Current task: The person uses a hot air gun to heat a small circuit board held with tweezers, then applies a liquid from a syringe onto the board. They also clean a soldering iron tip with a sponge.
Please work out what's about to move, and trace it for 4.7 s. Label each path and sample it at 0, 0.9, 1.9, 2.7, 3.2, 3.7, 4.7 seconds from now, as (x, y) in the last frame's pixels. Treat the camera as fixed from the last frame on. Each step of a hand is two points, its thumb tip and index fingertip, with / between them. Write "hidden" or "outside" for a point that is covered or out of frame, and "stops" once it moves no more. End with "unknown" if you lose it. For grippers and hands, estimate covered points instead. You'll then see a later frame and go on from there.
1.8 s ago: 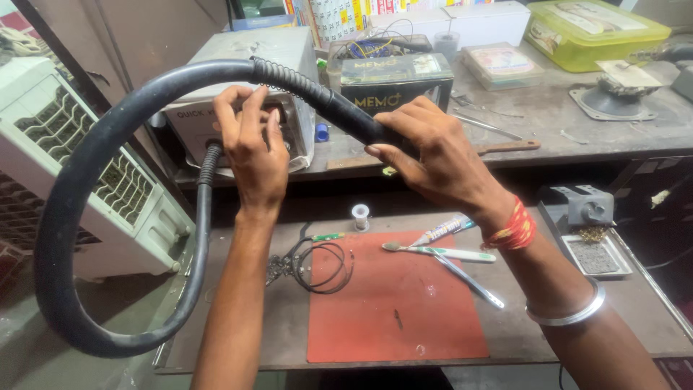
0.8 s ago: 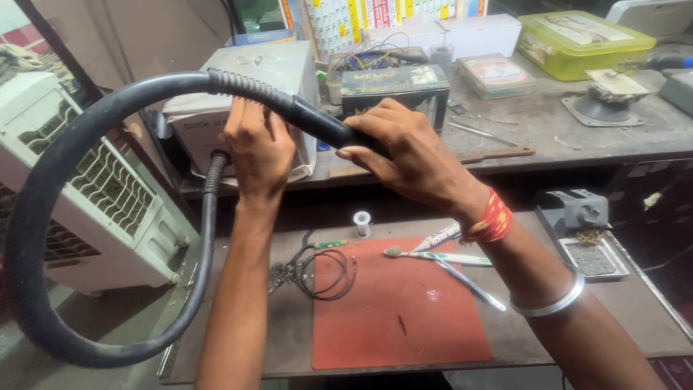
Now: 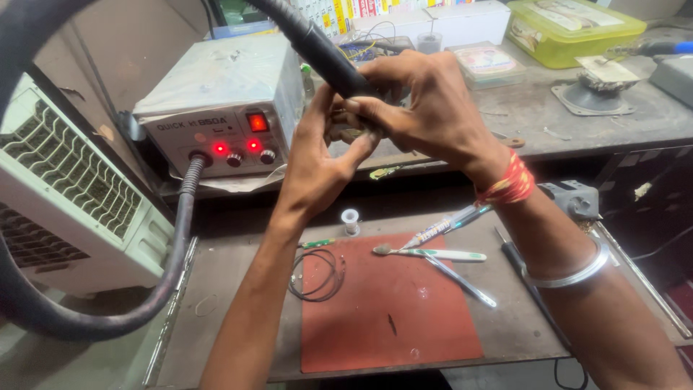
black hot air gun handpiece with hose: (349, 82) (353, 68) (351, 72) (366, 85) (368, 100) (360, 110) (353, 104)
left hand: (378, 133)/(363, 86) (383, 96)/(355, 71) (382, 92)/(352, 71) (396, 100)/(366, 72) (391, 113)/(364, 90) (381, 117)/(352, 98) (378, 118)/(350, 94)
right hand: (353, 105)/(352, 76) (362, 92)/(361, 74) (437, 131)/(430, 121) (451, 187)/(448, 180) (430, 235)/(437, 224) (440, 258)/(451, 246) (448, 224)/(428, 218)

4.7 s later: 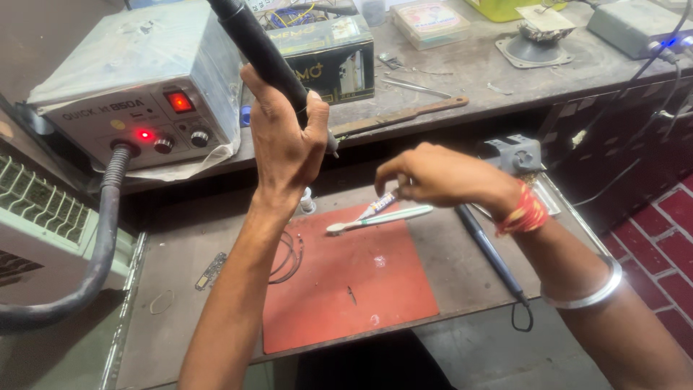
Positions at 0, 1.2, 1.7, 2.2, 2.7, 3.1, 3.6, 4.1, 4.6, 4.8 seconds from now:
black hot air gun handpiece with hose: (284, 78) (270, 63) (275, 57) stops
metal tweezers: hidden (411, 79) (393, 103) (391, 108) (392, 111) (392, 113) (390, 115) stops
left hand: (314, 92)/(279, 67) (301, 74)/(264, 48) (306, 68)/(269, 43) (307, 71)/(293, 70) (307, 71)/(283, 56) (308, 71)/(282, 55) (307, 70)/(280, 52) (307, 66)/(284, 55) stops
right hand: (401, 195)/(382, 191) (403, 75)/(395, 81) (385, 98)/(385, 100) (381, 104)/(382, 105) (382, 107)/(383, 108) (383, 110)/(384, 110) (383, 111)/(382, 111) (381, 114)/(381, 115) stops

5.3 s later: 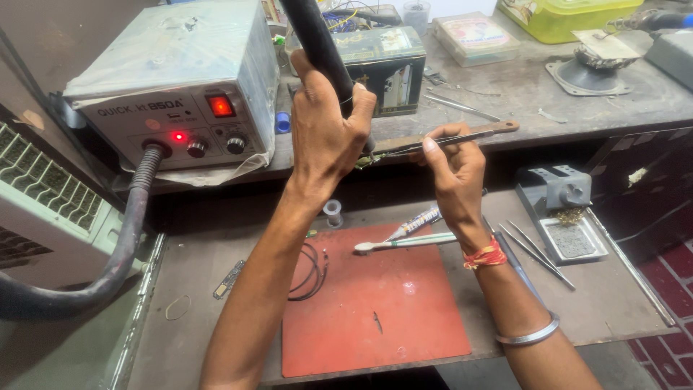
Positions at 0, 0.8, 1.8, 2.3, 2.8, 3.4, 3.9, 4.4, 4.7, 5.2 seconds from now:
metal tweezers: (435, 143) (438, 145) (435, 148) (435, 147) (434, 148) (430, 149) (429, 150) (428, 154) (430, 158) (426, 174)
left hand: (361, 85)/(337, 74) (362, 87)/(330, 68) (356, 87)/(330, 71) (360, 85)/(334, 69) (356, 83)/(332, 65) (359, 81)/(330, 59) (357, 85)/(331, 65) stops
right hand: (427, 141)/(428, 139) (428, 142)/(429, 139) (425, 146)/(426, 145) (425, 147)/(428, 146) (424, 147)/(427, 147) (419, 151)/(422, 147) (419, 151)/(421, 148) (416, 155)/(418, 152) (415, 159)/(418, 153) (409, 171)/(416, 160)

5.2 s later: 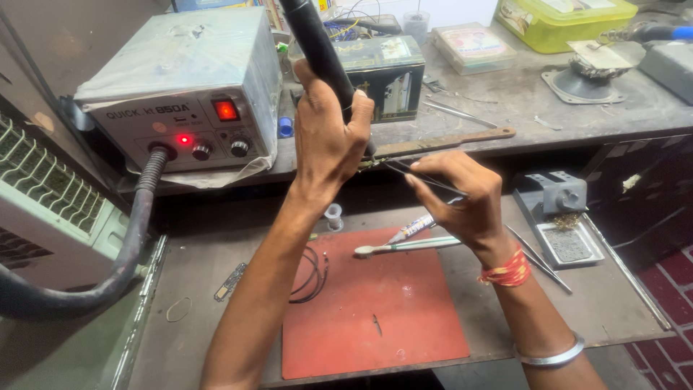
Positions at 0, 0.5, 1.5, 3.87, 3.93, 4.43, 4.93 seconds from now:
metal tweezers: (426, 179) (418, 186) stops
right hand: (410, 175)/(417, 165) (407, 182)/(413, 170) (403, 185)/(409, 176) stops

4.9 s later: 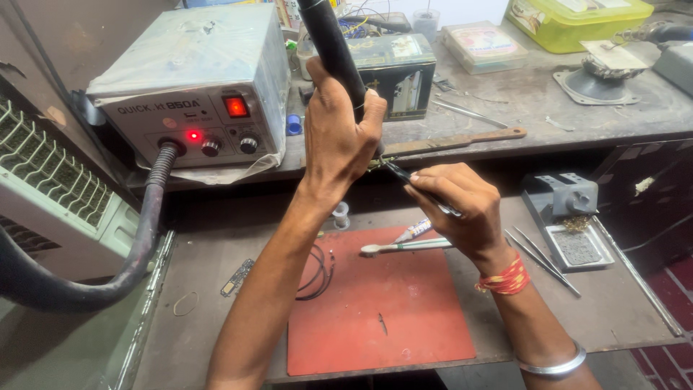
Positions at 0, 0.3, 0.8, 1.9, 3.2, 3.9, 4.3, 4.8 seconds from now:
black hot air gun handpiece with hose: (344, 73) (344, 72) (344, 72) (344, 72) (347, 72) (344, 70) (315, 80) (308, 113)
left hand: (373, 91)/(346, 75) (373, 91)/(346, 76) (373, 91)/(347, 77) (374, 90)/(346, 75) (376, 90)/(347, 73) (374, 86)/(345, 72) (352, 94)/(321, 74) (342, 122)/(305, 97)

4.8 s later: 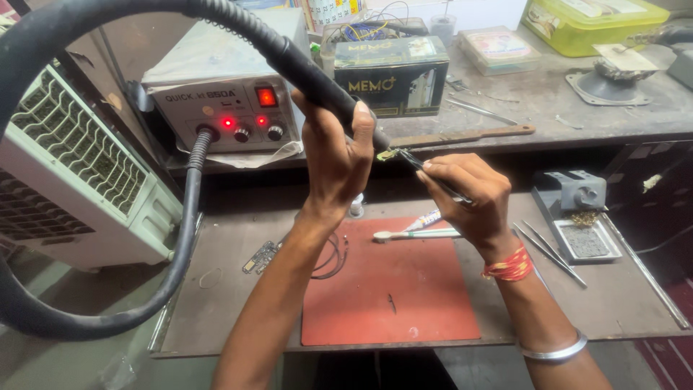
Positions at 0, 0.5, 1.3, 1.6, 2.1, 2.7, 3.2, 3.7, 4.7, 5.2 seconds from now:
black hot air gun handpiece with hose: (330, 97) (319, 122) (291, 217) (300, 244) (317, 283) (330, 295) (329, 295) (329, 291) (343, 292) (344, 291)
metal tweezers: (433, 177) (431, 192) (436, 231) (434, 244) (431, 273) (426, 293) (425, 292) (424, 277) (421, 287) (417, 296)
tiny silver electronic component: (394, 149) (393, 166) (399, 209) (397, 221) (396, 253) (391, 281) (382, 286) (382, 286) (382, 286) hidden
left hand: (360, 105)/(328, 84) (354, 133)/(327, 114) (332, 211)/(307, 194) (339, 235)/(308, 220) (350, 272)/(317, 266) (360, 283)/(328, 278) (359, 283)/(326, 277) (359, 280)/(327, 274) (363, 274)/(339, 272) (365, 274)/(336, 268)
right hand: (423, 172)/(428, 166) (423, 188)/(429, 182) (428, 223)/(434, 219) (425, 235)/(431, 230) (420, 264)/(426, 260) (416, 289)/(420, 285) (415, 288)/(418, 280) (410, 274)/(416, 267) (424, 283)/(432, 280) (386, 260)/(370, 261)

